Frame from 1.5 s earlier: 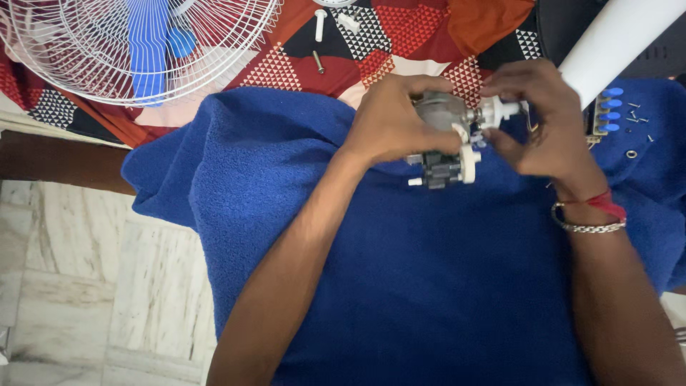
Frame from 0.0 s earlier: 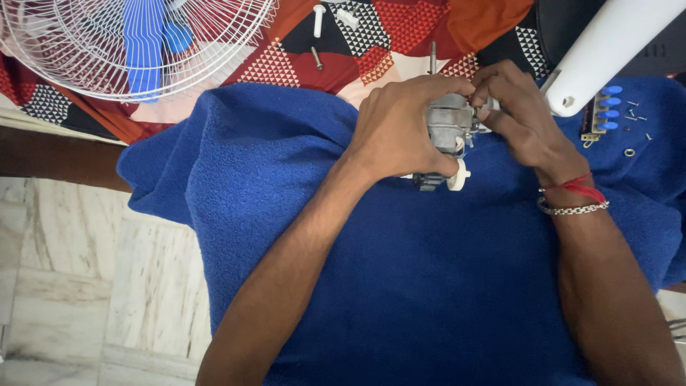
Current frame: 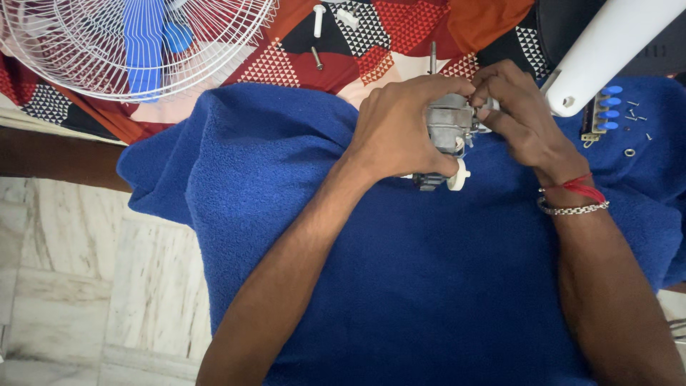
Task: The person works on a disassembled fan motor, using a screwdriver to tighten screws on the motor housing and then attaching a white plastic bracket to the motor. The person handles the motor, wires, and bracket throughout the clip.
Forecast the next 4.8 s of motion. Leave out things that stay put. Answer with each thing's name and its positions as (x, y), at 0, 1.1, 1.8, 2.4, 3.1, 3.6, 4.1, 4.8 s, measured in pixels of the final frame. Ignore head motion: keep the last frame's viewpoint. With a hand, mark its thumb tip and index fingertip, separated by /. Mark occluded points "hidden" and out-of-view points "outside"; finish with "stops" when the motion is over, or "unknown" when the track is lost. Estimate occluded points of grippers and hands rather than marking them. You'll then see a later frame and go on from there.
white plastic bracket: (489, 112) (490, 109) (487, 112) (484, 125) (487, 109) (494, 109) (483, 114) (492, 108)
left hand: (450, 163)/(468, 87) (450, 161)/(467, 92) (451, 161)/(466, 100) (450, 166)/(465, 102) (451, 163)/(465, 101) (450, 152)/(455, 93) (449, 135)/(445, 75) (448, 168)/(482, 96)
right hand: (484, 116)/(478, 103) (483, 112)/(480, 96) (478, 114)/(471, 104) (484, 111)/(475, 104) (477, 116)/(472, 100) (484, 121)/(479, 92) (474, 133)/(473, 96) (485, 118)/(482, 99)

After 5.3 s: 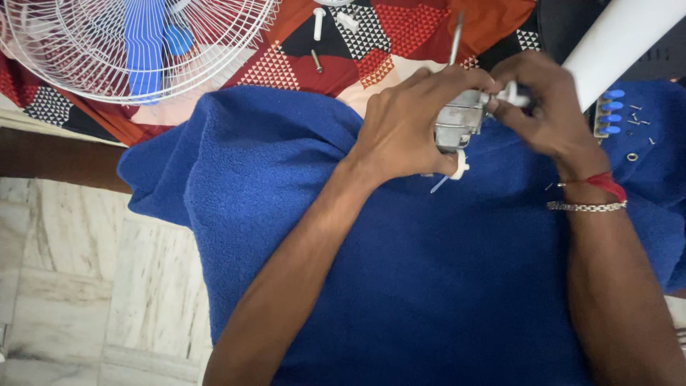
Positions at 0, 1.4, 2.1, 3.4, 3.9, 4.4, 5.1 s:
white plastic bracket: (511, 95) (491, 108) hidden (485, 110) (486, 111) (490, 110) (481, 119)
left hand: (452, 160)/(485, 86) (440, 165)/(471, 82) stops
right hand: (493, 106)/(495, 88) (476, 118)/(482, 99) (478, 111)/(479, 99) (478, 112)/(479, 100) (477, 118)/(477, 104) (477, 121)/(484, 98) (479, 105)/(480, 102)

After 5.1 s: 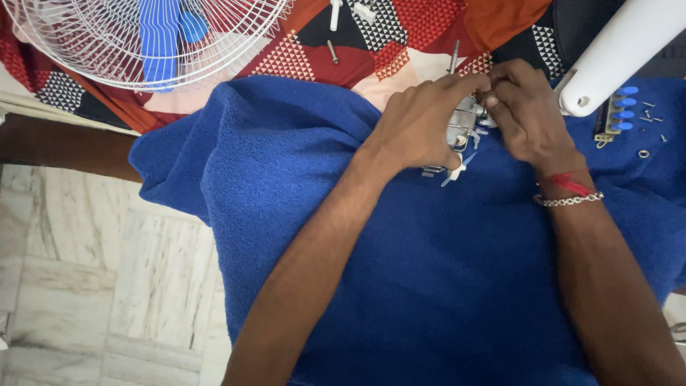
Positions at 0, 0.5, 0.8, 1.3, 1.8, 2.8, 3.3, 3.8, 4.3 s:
grey metal fan motor: (460, 123) (458, 120) (460, 122) (458, 120) (458, 120) (457, 119) (456, 121) (448, 117) (449, 114)
white plastic bracket: (490, 116) (496, 107) (487, 116) (495, 107) (504, 103) stops
left hand: (451, 161)/(484, 77) (451, 157)/(480, 73) (451, 157)/(481, 78) (450, 156)/(481, 73) (450, 158)/(481, 74) (449, 156)/(480, 71) (449, 160)/(479, 75) (434, 166)/(454, 73) (445, 150)/(453, 79)
right hand: (489, 102)/(489, 99) (484, 114)/(490, 102) (486, 98)/(488, 95) (486, 115)/(488, 99) (491, 111)/(499, 95) (486, 118)/(488, 97) (486, 116)/(484, 98) (481, 122)/(489, 100) (487, 119)/(486, 101)

